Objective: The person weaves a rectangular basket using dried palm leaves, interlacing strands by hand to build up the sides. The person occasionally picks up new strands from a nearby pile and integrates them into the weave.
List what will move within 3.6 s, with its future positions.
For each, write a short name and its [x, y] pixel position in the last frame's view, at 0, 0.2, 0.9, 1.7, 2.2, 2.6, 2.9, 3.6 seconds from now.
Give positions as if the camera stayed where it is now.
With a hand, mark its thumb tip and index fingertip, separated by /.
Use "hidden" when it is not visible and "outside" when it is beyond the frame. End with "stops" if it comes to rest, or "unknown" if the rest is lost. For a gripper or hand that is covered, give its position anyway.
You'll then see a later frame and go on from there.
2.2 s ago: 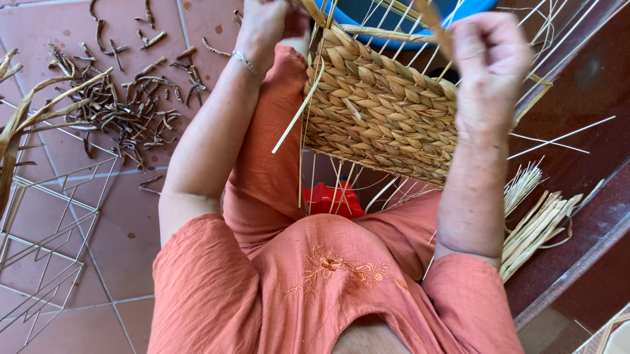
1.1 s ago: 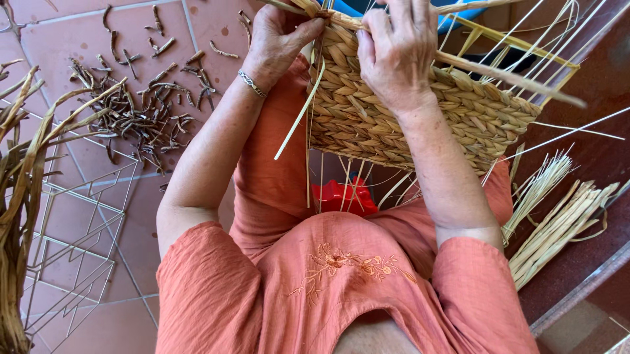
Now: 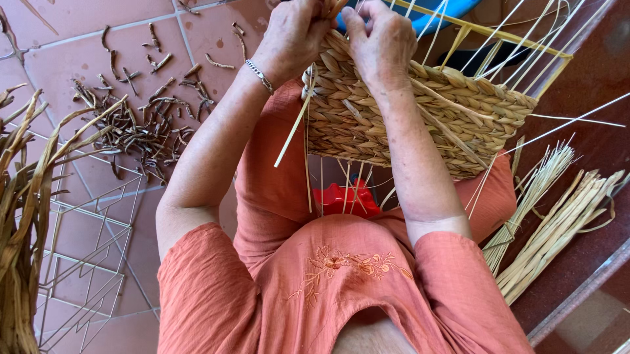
dried palm weaving strand: [438, 123] [424, 113] [361, 68] [365, 58] [386, 119] [395, 113] [387, 111] [380, 88]
left hand: [331, 19]/[321, 12] [324, 15]/[318, 4] [337, 32]/[333, 27] [340, 18]/[347, 8] [363, 61]/[352, 42] [361, 53]/[374, 31] [353, 47]/[349, 39] [361, 17]/[359, 6]
right hand: [349, 12]/[357, 12] [345, 18]/[347, 17] [357, 37]/[370, 26] [370, 74]/[387, 68] [405, 26]/[412, 29] [404, 48]/[407, 52] [390, 49]/[400, 44] [411, 45]/[415, 47]

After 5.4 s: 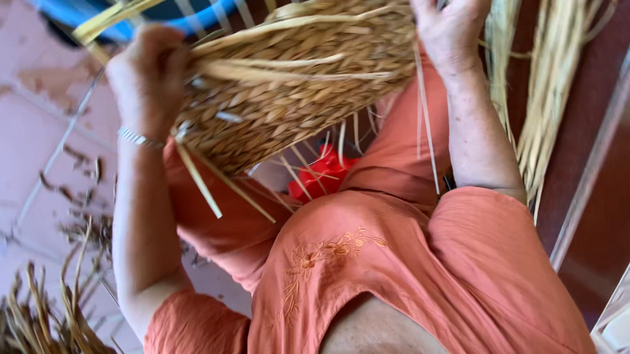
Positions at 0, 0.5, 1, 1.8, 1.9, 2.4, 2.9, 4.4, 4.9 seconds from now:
rectangular woven basket: [290, 79] [268, 71] [287, 60] [284, 57] [284, 56] [282, 58] [278, 60] stops
dried palm weaving strand: [290, 75] [258, 88] [278, 72] hidden hidden hidden hidden hidden hidden
long pale palm strand: hidden hidden hidden [376, 2] [375, 1] [388, 36] outside outside outside
left hand: [179, 50]/[174, 46] [157, 65]/[152, 63] [164, 55]/[161, 47] [197, 66]/[191, 58] [195, 51]/[186, 41] [183, 29]/[184, 16] [226, 53]/[204, 43] [233, 58]/[224, 36] [218, 24]/[210, 21]

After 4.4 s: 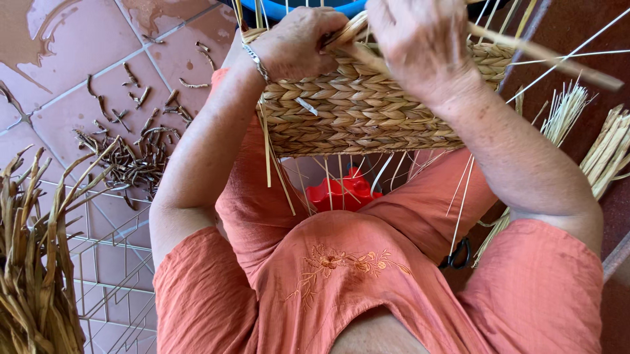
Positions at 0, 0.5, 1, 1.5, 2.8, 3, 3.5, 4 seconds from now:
long pale palm strand: [522, 47] [517, 60] [487, 75] [522, 96] [488, 78] [485, 110] [459, 84] [402, 15]
left hand: [336, 64]/[337, 42] [344, 32]/[339, 26] [338, 27]/[332, 22] [341, 25]/[343, 14] [346, 52]/[350, 48] [350, 35]/[347, 31] [361, 26]/outside [377, 29]/[371, 27]
right hand: [361, 38]/[391, 11] [376, 32]/[384, 25] [361, 40]/[382, 39] [375, 77]/[391, 63] [371, 33]/[395, 29] [375, 45]/[394, 41] [396, 83]/[412, 55] [438, 5]/[436, 4]

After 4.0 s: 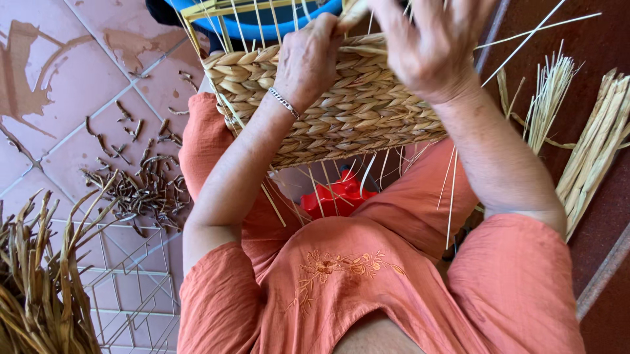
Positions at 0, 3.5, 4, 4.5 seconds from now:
long pale palm strand: [356, 14] [432, 48] [431, 38] [469, 49]
left hand: [340, 30]/[333, 29] [214, 48]/[209, 49] [330, 26]/[332, 23] unknown
right hand: [382, 0]/outside [492, 37]/[478, 53] [430, 54]/[433, 62] [387, 27]/[389, 29]

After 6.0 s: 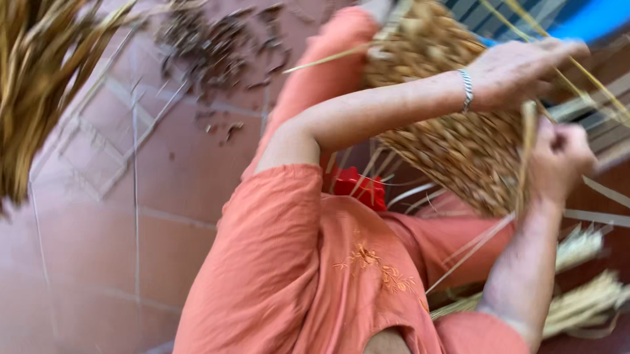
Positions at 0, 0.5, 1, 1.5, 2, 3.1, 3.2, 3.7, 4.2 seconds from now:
rectangular woven basket: [463, 113] [507, 136] [516, 135] [500, 119] [495, 114] [489, 167] [489, 172] [611, 205] [611, 205]
long pale palm strand: [527, 157] [553, 201] [562, 192] [544, 175] [538, 172] hidden hidden [602, 187] [602, 187]
handful of dried palm strands: hidden hidden hidden hidden hidden [118, 33] [368, 93] outside outside
right hand: [550, 132]/[549, 138] [582, 177]/[582, 188] [576, 156]/[575, 167] [560, 121]/[557, 137] [558, 117]/[553, 133] unknown

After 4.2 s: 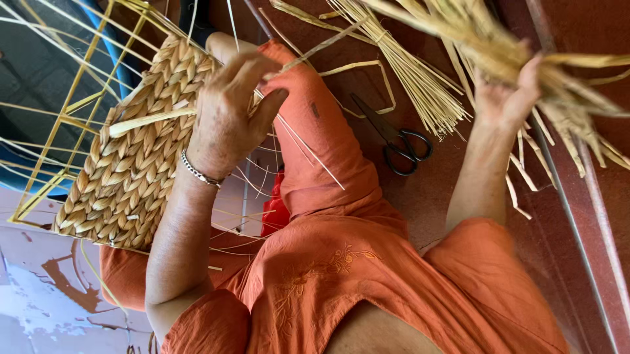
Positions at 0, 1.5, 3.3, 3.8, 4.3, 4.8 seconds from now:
rectangular woven basket: [138, 143] [152, 157] [151, 150] [119, 155] [155, 147] [128, 152]
handful of dried palm strands: [502, 59] hidden [109, 62] stops
long tan palm strand: hidden [266, 97] [299, 38] [143, 81] [224, 52] [160, 70]
left hand: [283, 90]/[274, 63] [143, 119]/[138, 124] [163, 60]/[159, 58] [174, 102]/[161, 74] [153, 81]/[141, 62] [148, 89]/[136, 83]
right hand: [548, 61]/[548, 47] [320, 23]/[318, 27] [207, 105]/[199, 82] [129, 54]/[125, 50] [189, 32]/[206, 18] [158, 60]/[173, 47]

